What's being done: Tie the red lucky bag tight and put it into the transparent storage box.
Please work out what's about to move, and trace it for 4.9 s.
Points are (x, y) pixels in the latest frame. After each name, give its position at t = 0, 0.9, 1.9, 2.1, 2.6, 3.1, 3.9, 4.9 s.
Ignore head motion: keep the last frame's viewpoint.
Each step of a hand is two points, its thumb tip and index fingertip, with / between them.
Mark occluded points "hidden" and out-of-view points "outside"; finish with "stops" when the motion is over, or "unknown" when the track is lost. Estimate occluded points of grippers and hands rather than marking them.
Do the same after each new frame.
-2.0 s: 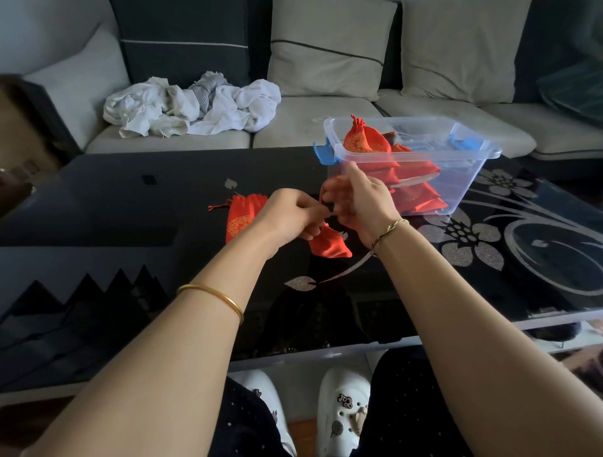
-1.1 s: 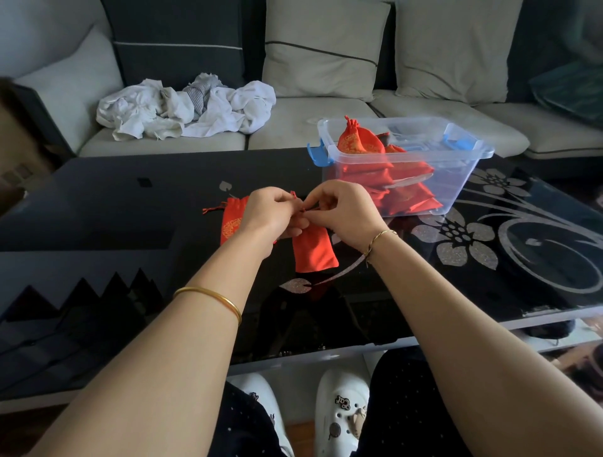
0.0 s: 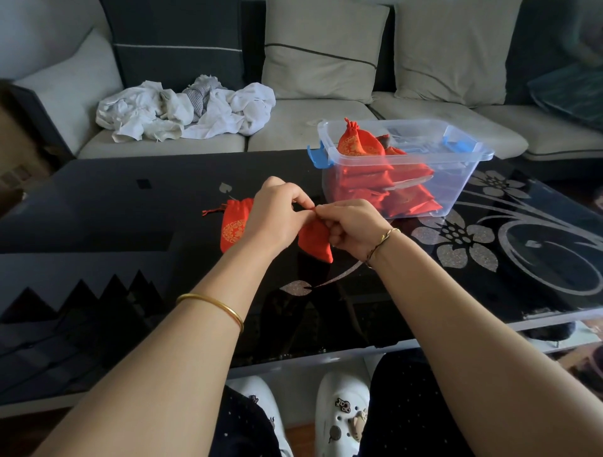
red drawstring lucky bag: (316, 238) (307, 229) (404, 163) stops
red drawstring lucky bag with gold emblem: (236, 224) (236, 224) (236, 224) (236, 225) (286, 262) (289, 268) (315, 261) (314, 255)
left hand: (316, 208)/(311, 205) (302, 194)/(308, 201) (289, 183)/(297, 177) (275, 218)/(270, 209) (278, 239)/(280, 242) (267, 244)/(264, 247) (275, 230)/(274, 237) (241, 209)/(245, 220)
right hand: (315, 211)/(314, 217) (329, 204)/(325, 205) (406, 141)/(406, 136) (421, 144)/(420, 139) (296, 242)/(286, 239) (299, 262)/(300, 253) (355, 209)/(341, 204) (362, 210)/(359, 220)

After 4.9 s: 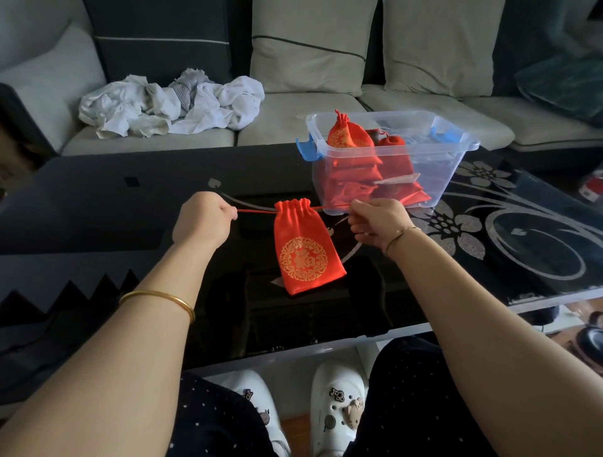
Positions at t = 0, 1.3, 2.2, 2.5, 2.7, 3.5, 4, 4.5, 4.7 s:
red drawstring lucky bag with gold emblem: (305, 248) (306, 240) (316, 253) (304, 243) (302, 238) (290, 214) (306, 245) (303, 242) (298, 244)
left hand: (230, 203)/(235, 214) (298, 164)/(304, 168) (296, 171)/(310, 147) (296, 160)/(305, 131) (297, 157)/(299, 133) (243, 147)/(248, 171) (318, 192)/(319, 196) (298, 179)/(305, 186) (293, 177)/(299, 180)
right hand: (352, 202)/(349, 212) (316, 147)/(304, 173) (301, 180)/(288, 186) (298, 174)/(285, 184) (307, 163)/(300, 175) (340, 159)/(343, 181) (329, 137)/(324, 160) (316, 188)/(310, 182) (297, 194)/(301, 185)

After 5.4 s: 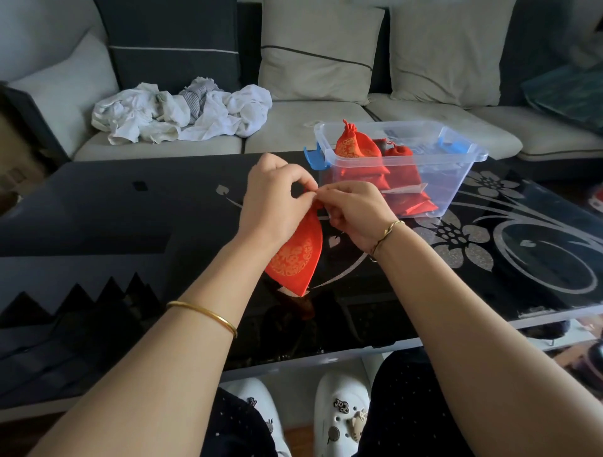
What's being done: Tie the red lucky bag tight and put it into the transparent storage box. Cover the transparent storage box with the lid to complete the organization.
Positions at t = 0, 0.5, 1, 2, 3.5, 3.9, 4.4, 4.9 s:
red drawstring lucky bag with gold emblem: (297, 251) (306, 236) (319, 231) (394, 126) (329, 159) stops
transparent storage box with blue latches: (397, 171) (397, 171) (397, 171) (383, 173) (319, 182) stops
transparent lid with blue handle: hidden hidden hidden hidden (441, 148) outside (318, 104) (322, 140)
left hand: (314, 191)/(315, 186) (308, 186)/(305, 190) (313, 178)/(317, 186) (374, 164)/(364, 164) (389, 159)/(386, 159) (335, 92)/(336, 106) (245, 111)/(232, 114) (254, 154)/(243, 159)
right hand: (316, 194)/(312, 198) (325, 197)/(318, 197) (335, 186)/(329, 190) (405, 121)/(405, 121) (420, 166)/(412, 160) outside (395, 123)/(396, 125) (409, 146)/(396, 154)

